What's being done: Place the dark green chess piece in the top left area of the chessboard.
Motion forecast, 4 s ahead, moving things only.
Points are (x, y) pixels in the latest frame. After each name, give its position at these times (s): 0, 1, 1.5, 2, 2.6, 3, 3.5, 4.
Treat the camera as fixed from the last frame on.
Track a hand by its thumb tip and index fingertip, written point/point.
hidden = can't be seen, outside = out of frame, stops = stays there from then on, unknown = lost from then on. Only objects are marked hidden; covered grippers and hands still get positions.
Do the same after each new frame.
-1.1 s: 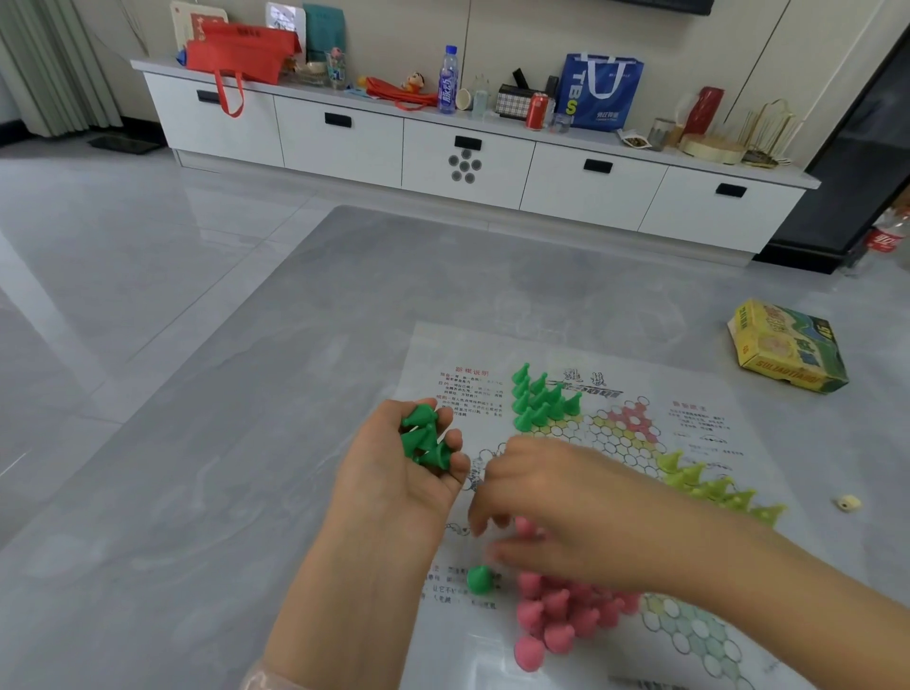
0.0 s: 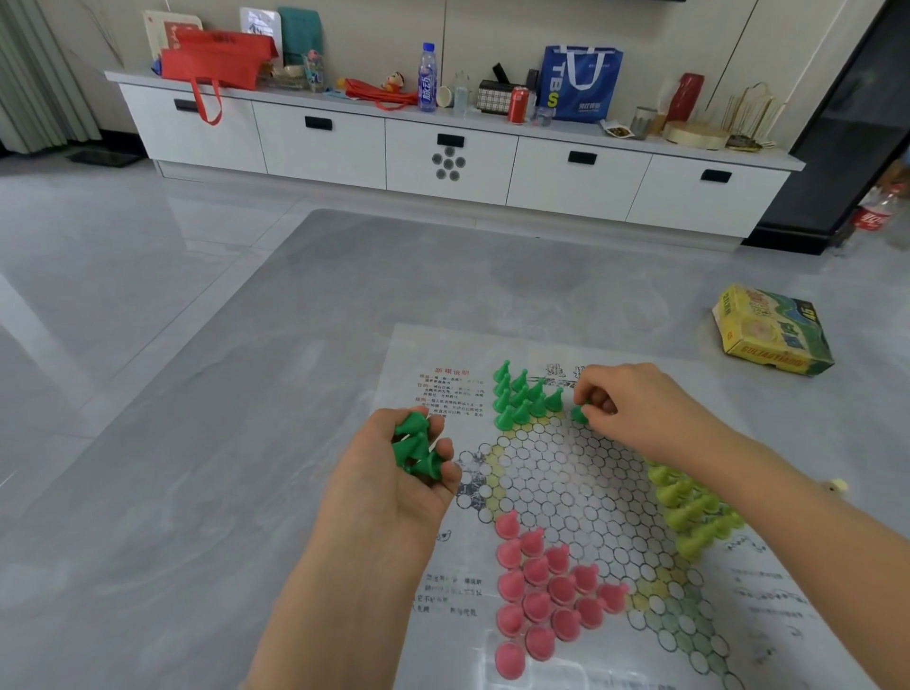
dark green cone chess piece: hidden hidden hidden (467, 428) (561, 416) stops
dark green cone chess piece: hidden hidden hidden hidden (439, 409) (439, 408) (442, 406) (494, 415)
bunch of dark green chess pieces: (415, 445) (434, 447) (460, 447) (461, 454) (453, 455) (452, 455) (452, 455) (486, 480)
left hand: (425, 415)/(434, 412) (444, 405)/(450, 416) (450, 391)/(482, 399) (454, 407)/(478, 407) (460, 414)/(474, 402) (463, 412)/(477, 403) (466, 414)/(478, 404) (516, 418)/(531, 409)
right hand: (584, 403)/(570, 401) (573, 383)/(566, 374) (452, 439)/(451, 424) (473, 408)/(455, 410) (561, 392)/(552, 400) (559, 394)/(548, 397) (568, 372)/(551, 371) (504, 399)/(484, 398)

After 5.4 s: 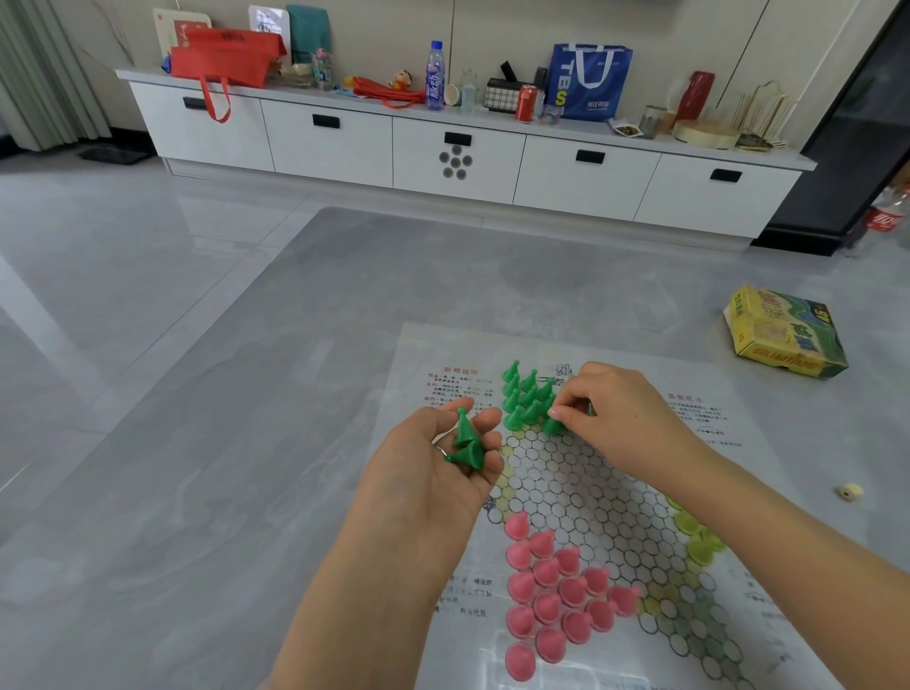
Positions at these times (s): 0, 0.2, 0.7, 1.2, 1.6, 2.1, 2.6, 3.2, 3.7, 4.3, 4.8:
dark green cone chess piece: hidden hidden (516, 430) (551, 420) (535, 428) stops
dark green cone chess piece: hidden hidden (515, 475) (473, 439) (464, 421) (465, 405) (483, 412) (503, 403) (518, 436) stops
left hand: (471, 418)/(487, 399) (473, 431)/(487, 399) (524, 445)/(507, 383) (473, 426)/(481, 398) (455, 382)/(463, 401) (473, 414)/(475, 397) (490, 414)/(483, 400) (475, 403)/(464, 388) (448, 521)/(440, 435) (448, 514)/(441, 436) (455, 488)/(451, 431)
right hand: (546, 402)/(547, 409) (555, 388)/(556, 401) (509, 409)/(499, 417) (548, 391)/(543, 395) (536, 413)/(529, 417) (534, 414)/(528, 417) (536, 373)/(527, 381) (508, 380)/(501, 389) (510, 413)/(510, 416) (542, 380)/(527, 381) (820, 514)/(791, 487)

